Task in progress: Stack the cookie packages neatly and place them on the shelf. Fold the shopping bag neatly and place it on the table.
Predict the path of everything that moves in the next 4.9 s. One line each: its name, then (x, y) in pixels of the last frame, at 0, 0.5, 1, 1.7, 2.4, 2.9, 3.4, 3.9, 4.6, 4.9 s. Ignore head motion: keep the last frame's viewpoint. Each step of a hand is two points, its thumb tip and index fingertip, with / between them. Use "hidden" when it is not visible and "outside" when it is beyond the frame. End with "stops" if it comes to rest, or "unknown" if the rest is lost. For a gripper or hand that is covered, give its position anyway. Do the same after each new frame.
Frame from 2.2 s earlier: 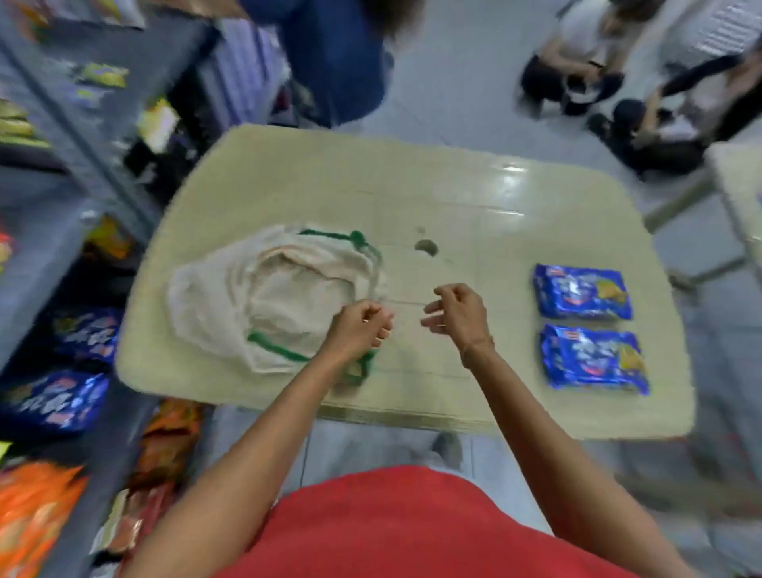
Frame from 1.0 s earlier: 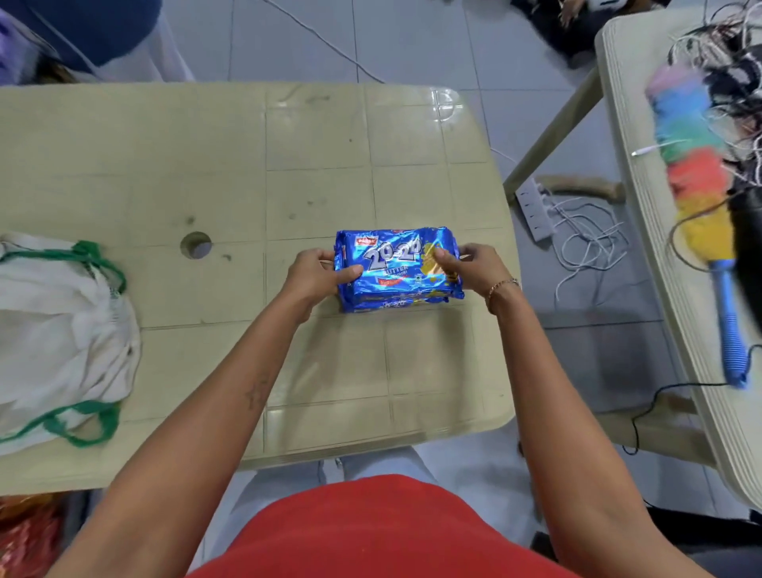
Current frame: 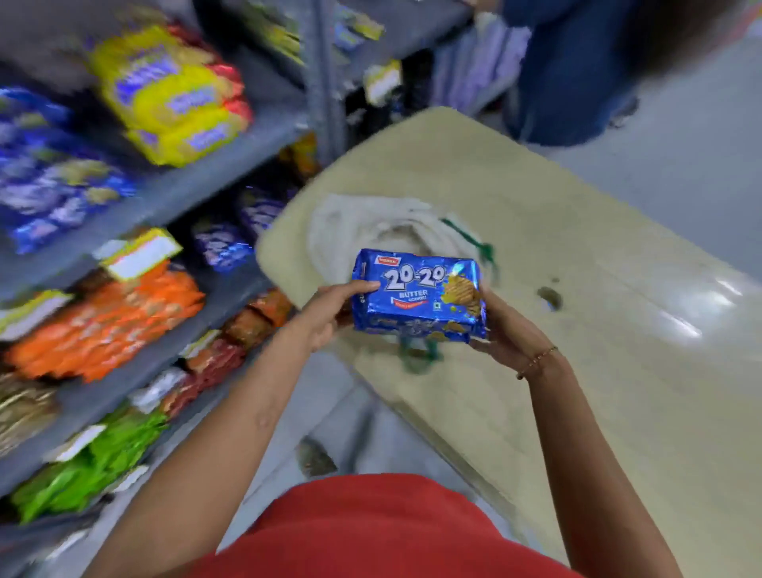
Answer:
blue 20-20 cookie package: (418, 288) (55, 149) (3, 139) outside hidden hidden hidden hidden hidden hidden
blue 20-20 cookie package: (416, 330) (105, 202) (46, 177) (31, 165) hidden hidden hidden hidden hidden hidden
white cloth bag with green handles: (387, 236) (387, 236) (387, 236) (387, 236) (403, 268) (417, 271) (412, 276) (414, 271) (472, 183) (557, 94)
left hand: (379, 292)/(379, 292) (7, 167)/(24, 171) outside outside (370, 229)/(360, 209) (353, 221)/(357, 220) (380, 238)/(382, 231) (386, 184)/(383, 192) (381, 67)/(389, 64) outside
right hand: (473, 288)/(454, 306) (120, 122)/(132, 142) (53, 118)/(81, 137) (105, 123)/(123, 152) (478, 283)/(506, 295) (527, 326)/(531, 316) (506, 336)/(503, 339) (504, 344)/(517, 323) (674, 201)/(680, 200) (740, 163)/outside

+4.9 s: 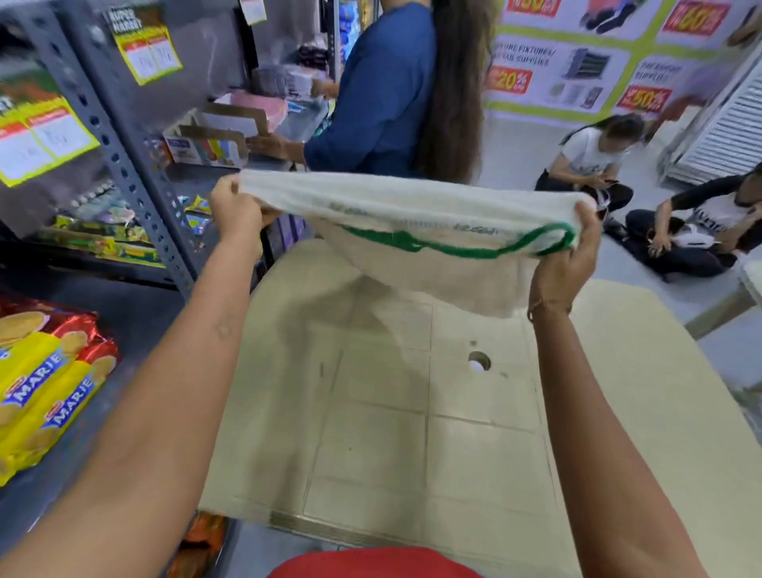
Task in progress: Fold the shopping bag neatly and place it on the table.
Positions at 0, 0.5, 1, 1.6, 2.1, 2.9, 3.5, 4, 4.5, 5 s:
white cloth bag with green handles: (423, 238) (392, 362) (370, 422) (402, 351) (402, 345) (389, 341) (373, 352) (345, 352) (359, 361) (355, 378)
left hand: (249, 194)/(257, 180) (254, 413)/(258, 401) (240, 468)/(242, 474) (334, 301)/(330, 295) (350, 345)/(306, 324) (439, 408)/(452, 378) (360, 359)/(373, 368) (301, 363)/(281, 352) (350, 385)/(345, 352) (327, 438)/(337, 407)
right hand: (560, 247)/(572, 207) (500, 448)/(500, 421) (466, 552)/(468, 552) (505, 350)/(501, 347) (476, 379)/(507, 383) (455, 379)/(453, 387) (427, 335)/(425, 342) (351, 338)/(350, 349) (371, 385)/(379, 362) (385, 448)/(370, 425)

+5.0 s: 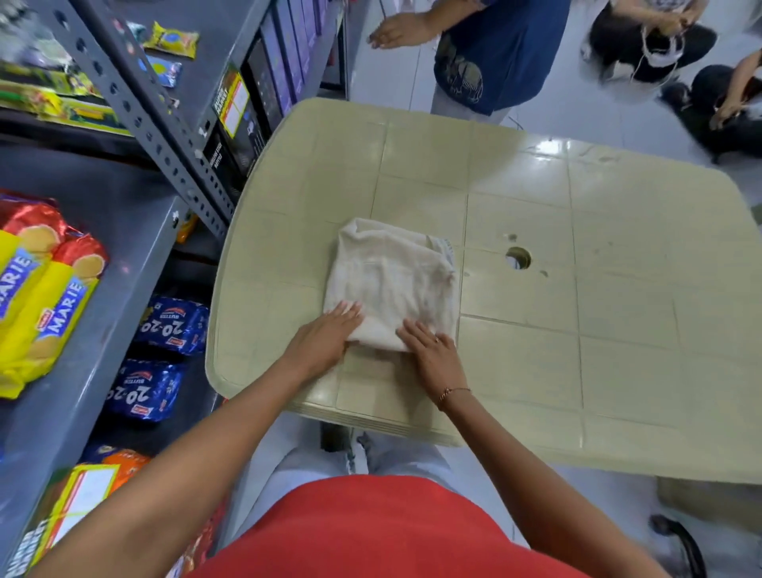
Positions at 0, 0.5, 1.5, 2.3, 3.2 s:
white cloth bag with green handles: (391, 284) (391, 293) (403, 292) (409, 288) (399, 306)
left hand: (356, 339)/(363, 308) (366, 267)/(353, 272) (401, 300)/(406, 274) (388, 268)/(382, 260) (406, 280)/(407, 267)
right hand: (416, 349)/(399, 326) (417, 287)/(422, 293) (429, 333)/(450, 334) (462, 288)/(470, 284) (434, 289)/(428, 271)

